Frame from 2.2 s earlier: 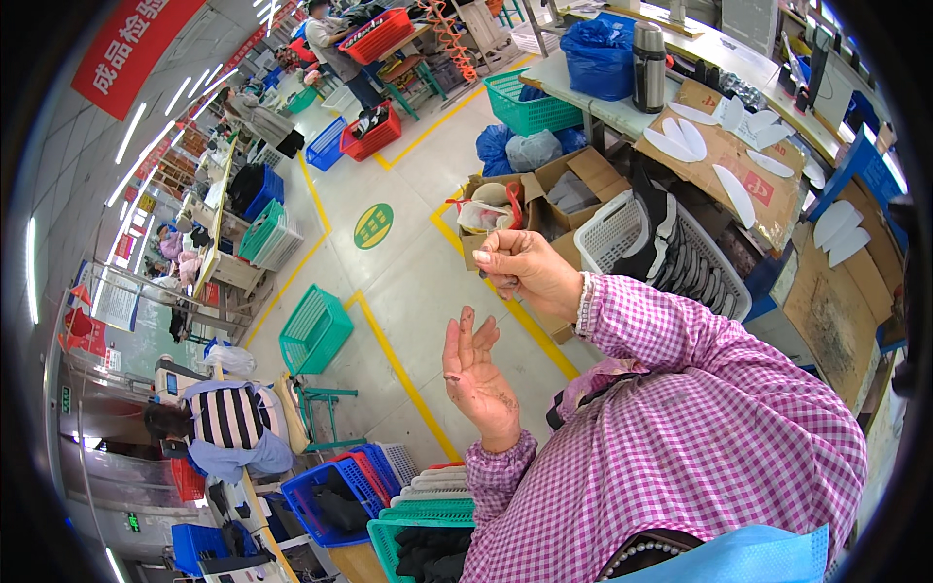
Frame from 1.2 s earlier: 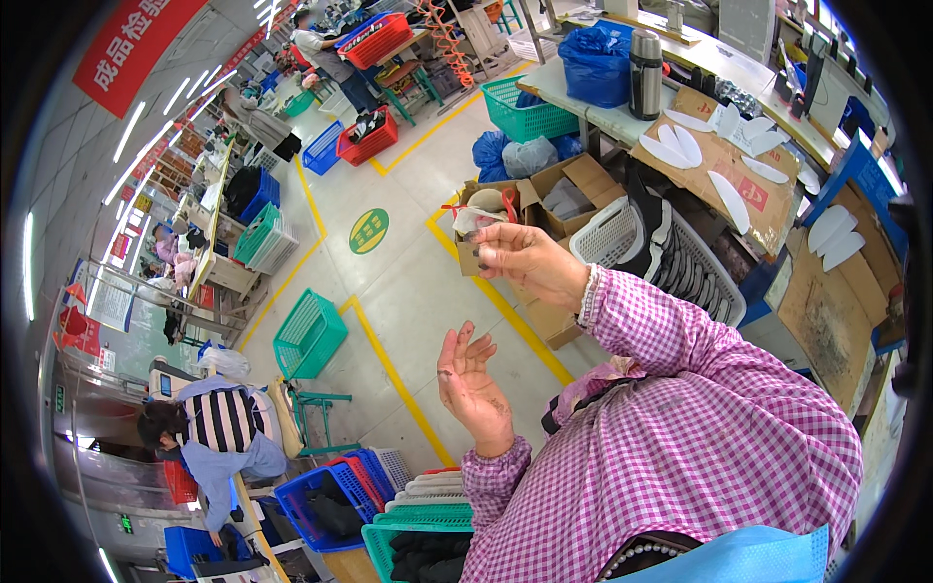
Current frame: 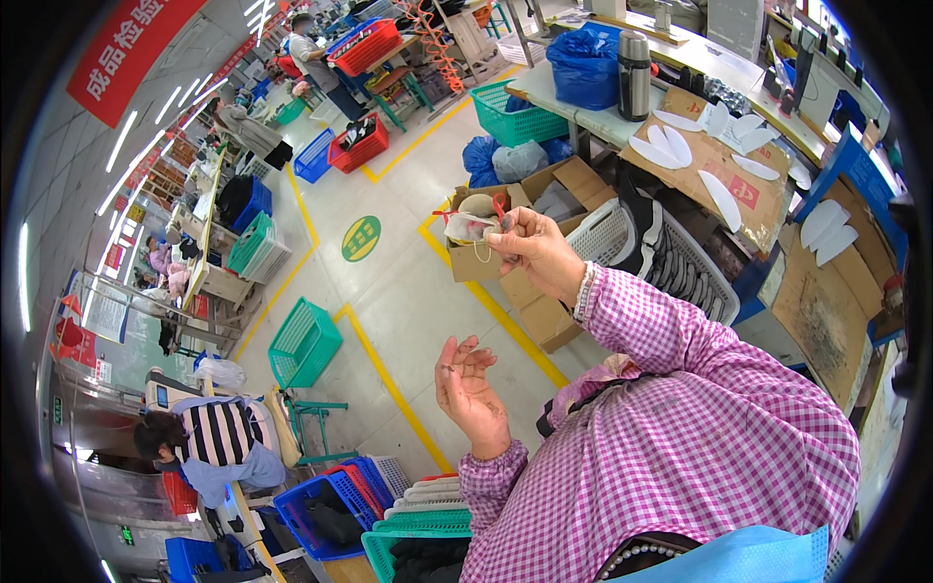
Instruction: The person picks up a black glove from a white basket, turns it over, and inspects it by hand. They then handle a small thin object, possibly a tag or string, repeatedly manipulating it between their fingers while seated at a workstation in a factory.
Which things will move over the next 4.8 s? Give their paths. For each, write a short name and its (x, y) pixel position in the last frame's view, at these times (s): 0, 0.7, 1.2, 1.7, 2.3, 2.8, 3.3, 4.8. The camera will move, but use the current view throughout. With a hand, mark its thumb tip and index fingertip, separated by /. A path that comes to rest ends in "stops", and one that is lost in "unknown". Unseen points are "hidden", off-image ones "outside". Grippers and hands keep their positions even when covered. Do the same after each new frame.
small dark scrap: (488, 233) (491, 232) (476, 242) (474, 257) (483, 313) (516, 337) (507, 341) hidden
left hand: (446, 367)/(452, 339) (449, 363)/(455, 340) (475, 330)/(462, 310) (484, 316)/(478, 315) (506, 349)/(498, 350) (537, 366)/(541, 366) (537, 370)/(527, 368) (532, 371)/(528, 369)
right hand: (491, 236)/(508, 232) (495, 229)/(500, 227) (488, 242)/(479, 249) (483, 270)/(477, 265) (492, 308)/(489, 317) (523, 332)/(520, 340) (518, 336)/(513, 346) (544, 361)/(533, 357)

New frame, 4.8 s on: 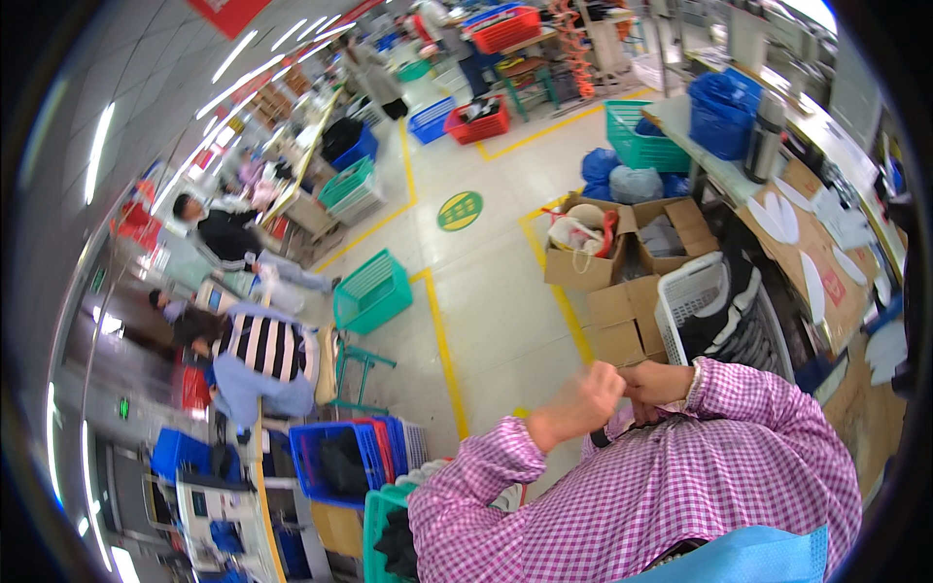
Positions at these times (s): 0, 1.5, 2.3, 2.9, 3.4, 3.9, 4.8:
small dark scrap: hidden (592, 365) (583, 313) (583, 299) (583, 290) hidden hidden
left hand: (610, 395)/(607, 391) (556, 341)/(571, 355) (514, 332)/(520, 325) (538, 326)/(525, 282) (590, 292)/(590, 281) (570, 292)/(586, 301) (578, 304)/(589, 314)
right hand: (621, 388)/(609, 380) (601, 353)/(607, 356) (618, 321)/(568, 320) (651, 255)/(603, 259) (626, 298)/(581, 292) (597, 342)/(577, 303) (589, 362)/(579, 317)

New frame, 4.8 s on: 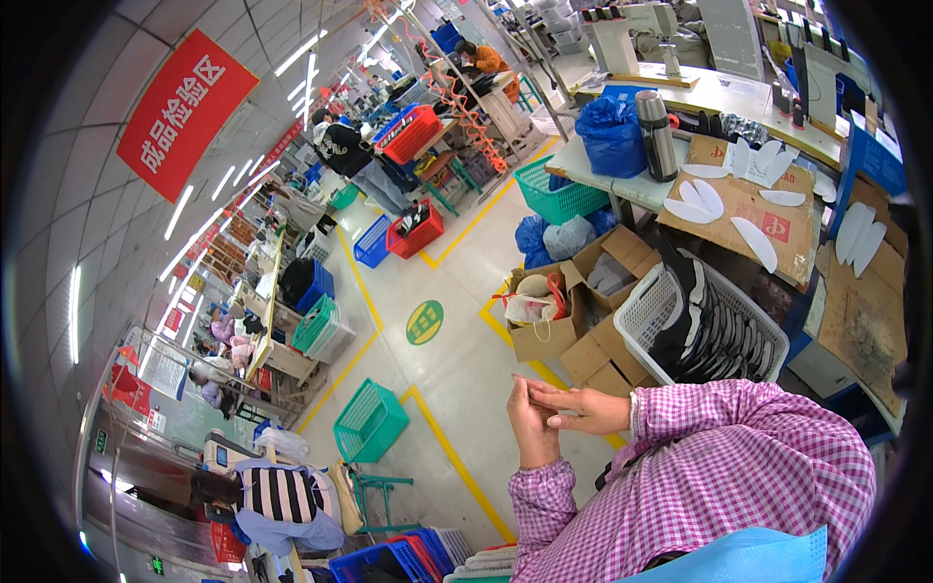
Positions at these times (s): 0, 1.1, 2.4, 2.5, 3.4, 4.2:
small dark scrap: hidden (541, 378) (558, 389) (557, 389) (563, 401) (555, 392)
left hand: (525, 379)/(538, 383) (542, 375)/(549, 378) (543, 385)/(555, 405) (553, 387)/(561, 408) (557, 399)/(565, 401) (539, 387)/(557, 391)
right hand: (549, 424)/(529, 390) (566, 415)/(543, 377) (582, 408)/(560, 395) (583, 409)/(561, 397) (593, 412)/(559, 405) (579, 429)/(552, 391)

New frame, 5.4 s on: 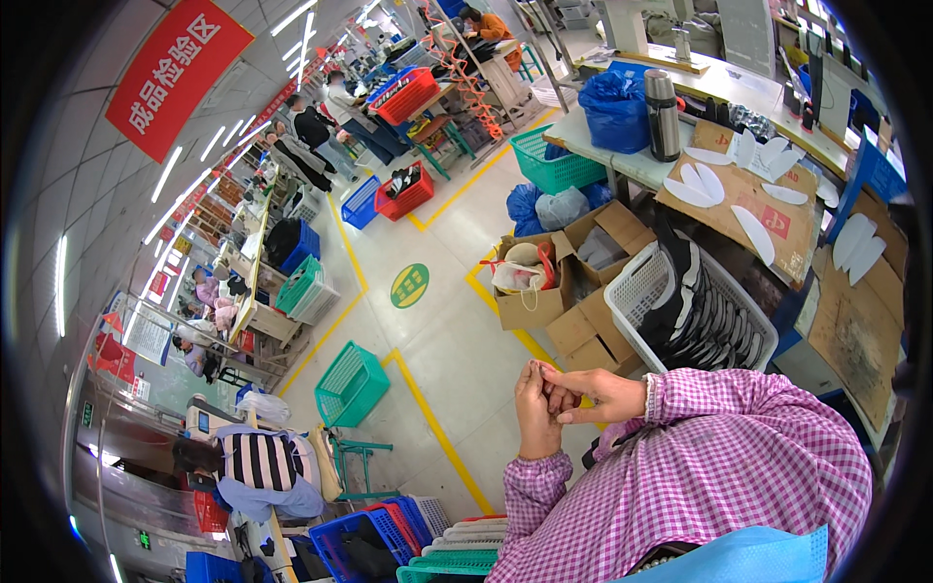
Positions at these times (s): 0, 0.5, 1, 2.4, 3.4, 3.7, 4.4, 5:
small dark scrap: hidden hidden hidden (558, 378) (569, 387) (585, 377) (582, 373) hidden
left hand: (532, 363)/(551, 374) (529, 359)/(545, 370) (534, 359)/(549, 372) (553, 380)/(550, 379) (563, 393)/(562, 384) (564, 396)/(566, 388) (551, 393)/(556, 386) (556, 390)/(560, 381)
right hand: (564, 420)/(539, 367) (565, 400)/(539, 368) (566, 414)/(541, 370) (585, 380)/(560, 379) (585, 397)/(573, 394) (583, 371)/(591, 380) (586, 350)/(592, 368) (592, 338)/(609, 352)

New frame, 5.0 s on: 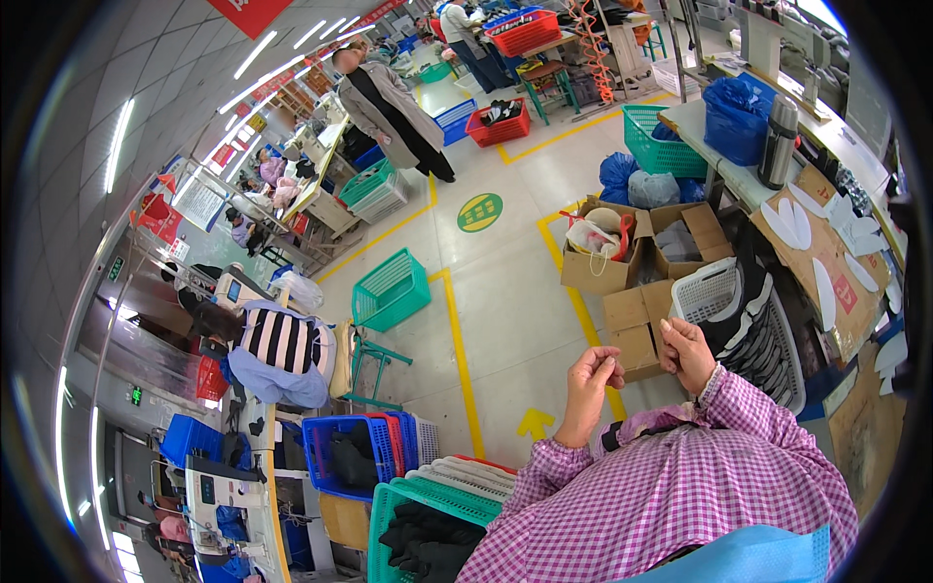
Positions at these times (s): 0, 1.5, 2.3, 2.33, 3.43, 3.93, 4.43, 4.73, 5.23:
left hand: (610, 358)/(616, 351) (603, 354)/(610, 351) (603, 357)/(612, 354) (603, 357)/(612, 353) (605, 357)/(611, 353) (605, 356)/(612, 352) (615, 346)/(626, 348) (616, 348)/(627, 350) (633, 351)/(638, 341)
right hand: (662, 320)/(673, 341) (678, 311)/(683, 334) (672, 317)/(680, 333) (670, 318)/(679, 334) (661, 319)/(666, 339) (662, 325)/(669, 343) (689, 293)/(696, 320) (684, 307)/(687, 323) (672, 316)/(686, 338)

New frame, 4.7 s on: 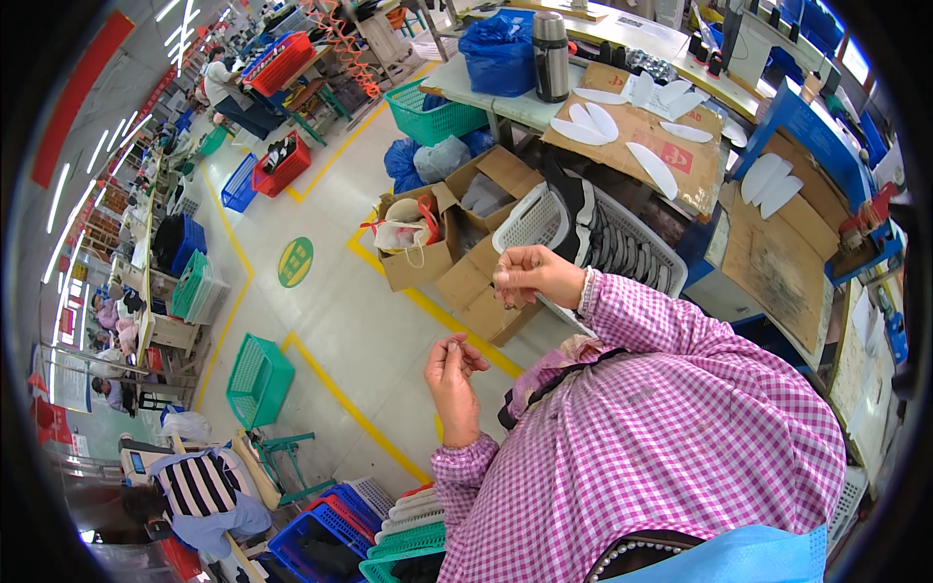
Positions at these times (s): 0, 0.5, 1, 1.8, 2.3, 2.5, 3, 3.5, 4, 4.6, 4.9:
small dark scrap: hidden hidden (494, 303) (527, 340) hidden hidden hidden hidden hidden hidden hidden
left hand: (453, 342)/(466, 337) (469, 337)/(470, 324) (493, 313)/(483, 302) (532, 370)/(529, 364) (541, 393)/(530, 385) (540, 395)/(527, 389) (518, 404)/(510, 399) (497, 419)/(488, 418) (485, 431)/(474, 432) (411, 452)/(403, 452) (375, 459)/(367, 454)
right hand: (498, 268)/(511, 280) (489, 283)/(517, 296) (494, 265)/(503, 309) (530, 343)/(546, 362) (540, 365)/(559, 376) (531, 375)/(552, 385) (496, 369)/(518, 389) (472, 393)/(492, 400) (486, 423)/(483, 431) (408, 437)/(416, 433) (380, 445)/(405, 435)

